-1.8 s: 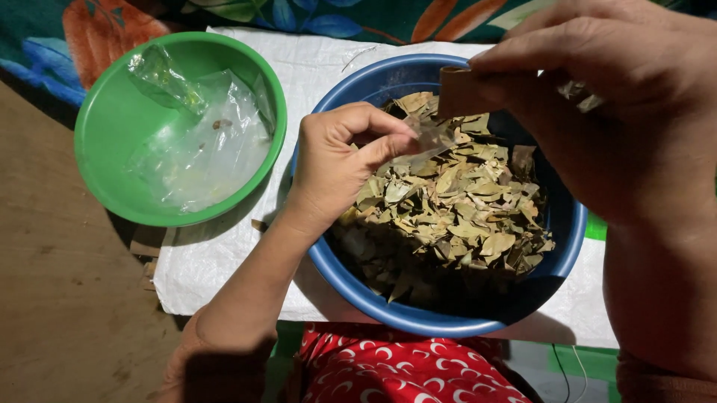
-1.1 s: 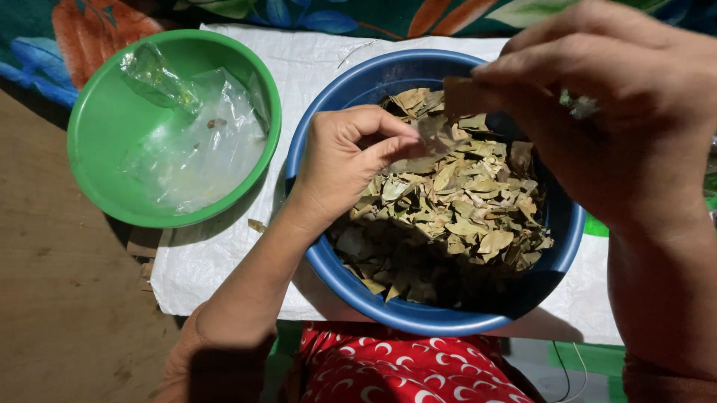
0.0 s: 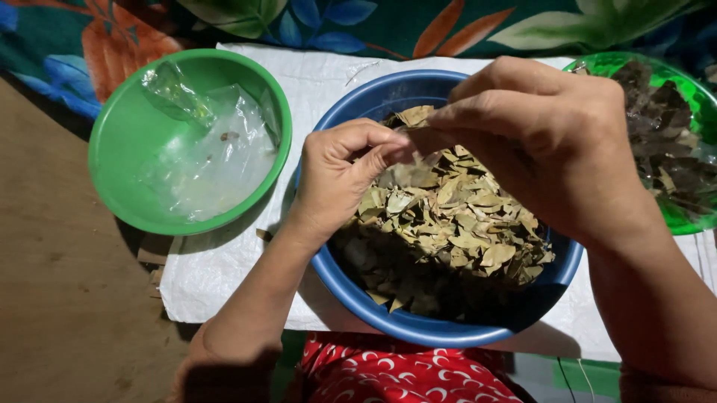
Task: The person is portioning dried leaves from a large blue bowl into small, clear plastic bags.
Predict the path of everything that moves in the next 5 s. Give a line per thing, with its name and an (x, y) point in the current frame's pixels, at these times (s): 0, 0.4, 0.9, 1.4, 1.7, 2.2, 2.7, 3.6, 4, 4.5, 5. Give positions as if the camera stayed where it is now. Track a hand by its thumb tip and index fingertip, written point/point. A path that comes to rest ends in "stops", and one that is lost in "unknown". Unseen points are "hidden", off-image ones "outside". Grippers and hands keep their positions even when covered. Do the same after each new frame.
small clear plastic bag: (410, 163) (407, 146) (415, 151) (410, 163) (417, 169) (420, 178) (380, 170) (396, 174) (400, 178) (398, 182) (407, 184)
flat brown dried leaf piece: (431, 138) (478, 112) (452, 102) (439, 147) (430, 165) (390, 172) (357, 178) (380, 185) (388, 189) (388, 194) (395, 195)
pinch of dried leaves: hidden hidden hidden hidden hidden hidden hidden (449, 145) (436, 153) (432, 163) (424, 172)
left hand: (403, 148)/(407, 142) (395, 145)/(381, 118) (408, 154)/(387, 126) (396, 144)/(390, 140) (416, 152)/(410, 146) (435, 155)/(425, 153) (374, 178)/(370, 164) (381, 166)/(382, 167) (387, 172)/(389, 168) (382, 169)/(389, 174) (389, 173)/(404, 173)
right hand: (431, 130)/(428, 122) (488, 102)/(494, 81) (467, 83)/(481, 83) (443, 134)/(444, 136) (425, 151)/(438, 132) (428, 177)/(439, 168) (448, 202)/(408, 186) (455, 153)/(465, 143) (450, 159)/(444, 141) (450, 165)/(440, 159) (455, 170)/(445, 166)

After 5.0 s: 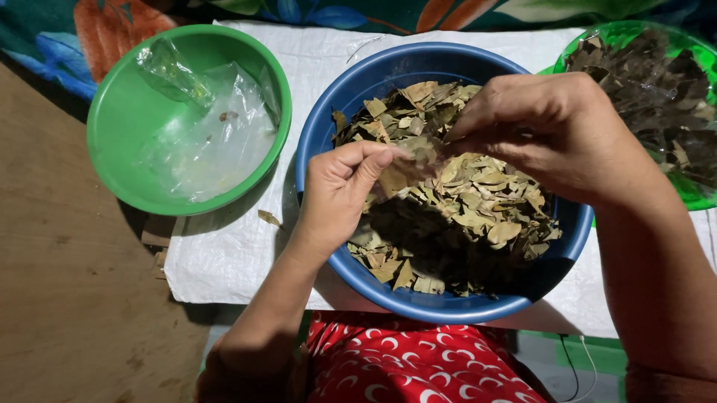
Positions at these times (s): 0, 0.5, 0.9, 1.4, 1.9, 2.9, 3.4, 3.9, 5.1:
small clear plastic bag: (410, 163) (412, 162) (399, 165) (372, 170) (396, 162) (398, 167) (417, 187) (424, 190) (412, 180)
pinch of dried leaves: hidden hidden hidden hidden (437, 157) (432, 161) (440, 167) stops
left hand: (391, 153)/(407, 153) (403, 159)/(411, 141) (417, 172)/(411, 142) (367, 163)/(369, 149) (391, 162)/(382, 131) (398, 153)/(394, 148) (409, 160)/(413, 155) (421, 192)/(415, 156) (421, 185)/(399, 149)
right hand: (460, 148)/(450, 143) (445, 149)/(444, 141) (435, 163)/(418, 149) (418, 187)/(412, 186) (448, 173)/(436, 136) (432, 163)/(444, 156) (438, 179)/(455, 165) (467, 166)/(475, 158) (465, 167)/(474, 159)

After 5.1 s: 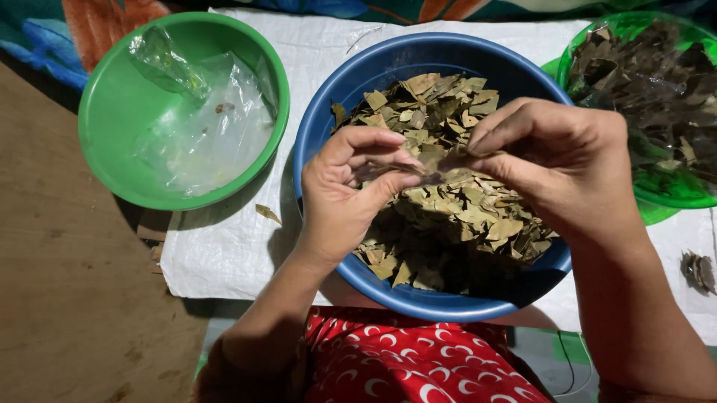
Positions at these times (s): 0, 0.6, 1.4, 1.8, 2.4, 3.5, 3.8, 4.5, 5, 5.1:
small clear plastic bag: (412, 174) (411, 171) (414, 180) (420, 189) (448, 192) (460, 206) (530, 220) (645, 172) hidden hidden
pinch of dried leaves: (446, 163) (434, 168) (429, 176) hidden hidden hidden hidden hidden hidden hidden
left hand: (422, 179)/(399, 142) (420, 176)/(411, 133) (447, 206)/(389, 94) (442, 199)/(400, 103) (452, 194)/(452, 173) (454, 205)/(454, 198) (449, 246)/(440, 173) (404, 224)/(403, 190) (408, 227)/(407, 195) (408, 225)/(408, 195)
right hand: (468, 161)/(478, 153) (452, 179)/(440, 168) (439, 177)/(449, 175) (434, 211)/(420, 187) (480, 188)/(455, 177) (449, 249)/(490, 192) (519, 218)/(519, 208) (646, 216)/(629, 178) (615, 160)/(614, 153) (506, 244)/(496, 187)

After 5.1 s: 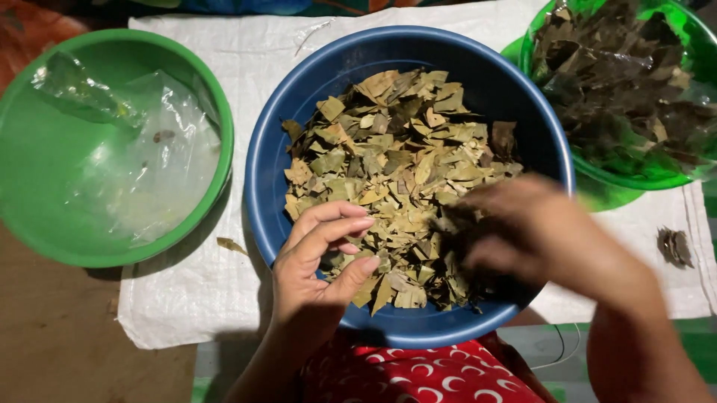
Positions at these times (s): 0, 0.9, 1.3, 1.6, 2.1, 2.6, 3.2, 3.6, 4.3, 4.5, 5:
small clear plastic bag: hidden hidden (187, 123) (160, 112) (206, 145) (400, 202) (391, 209) (417, 210) (380, 175) (379, 172) (376, 183)
small bunch of dried leaves: hidden (421, 203) (418, 216) (427, 222) (424, 203) (443, 192) (453, 220) (434, 220) (410, 152) (405, 155) (393, 178)
left hand: (377, 257)/(372, 223) (146, 124)/(146, 115) (199, 116)/(200, 119) (148, 96)/(147, 92) (224, 143)/(230, 135) (353, 201)/(370, 189) (385, 192)/(375, 132) (416, 213)/(416, 197) (375, 179)/(362, 168) (374, 174)/(365, 168) (370, 184)/(361, 172)
right hand: (485, 251)/(469, 192) (433, 220)/(427, 201) (428, 225)/(410, 207) (435, 223)/(399, 197) (428, 216)/(429, 200) (454, 196)/(460, 189) (450, 217)/(440, 153) (426, 228)/(426, 216) (419, 122)/(440, 152) (403, 146)/(433, 143) (408, 181)/(407, 189)

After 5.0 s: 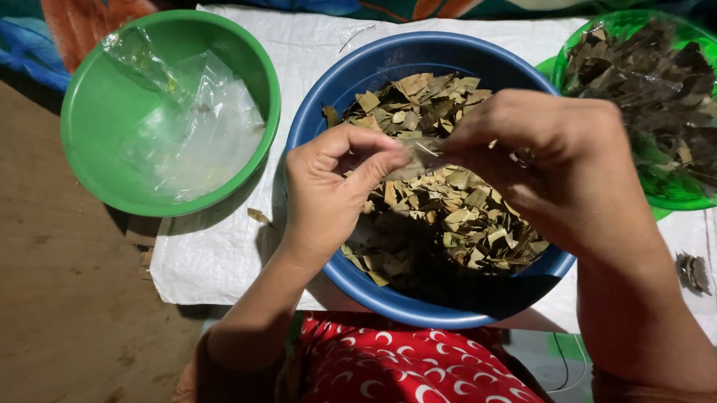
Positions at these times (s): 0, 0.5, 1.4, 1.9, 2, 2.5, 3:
small clear plastic bag: (412, 157) (408, 154) (374, 164) (399, 164) (398, 163) (406, 171) (372, 150)
pinch of dried leaves: hidden hidden (445, 168) (467, 144) (462, 140) (456, 158) hidden
left hand: (406, 157)/(400, 146) (399, 148)/(405, 138) (369, 153)/(368, 145) (383, 160)/(382, 154) (383, 162)/(386, 154) (381, 161)/(388, 157) (373, 162)/(365, 145)
right hand: (443, 155)/(441, 160) (433, 150)/(430, 119) (453, 175)/(438, 163) (486, 157)/(476, 137) (475, 154)/(478, 139) (477, 158)/(480, 155) (497, 204)/(482, 190)

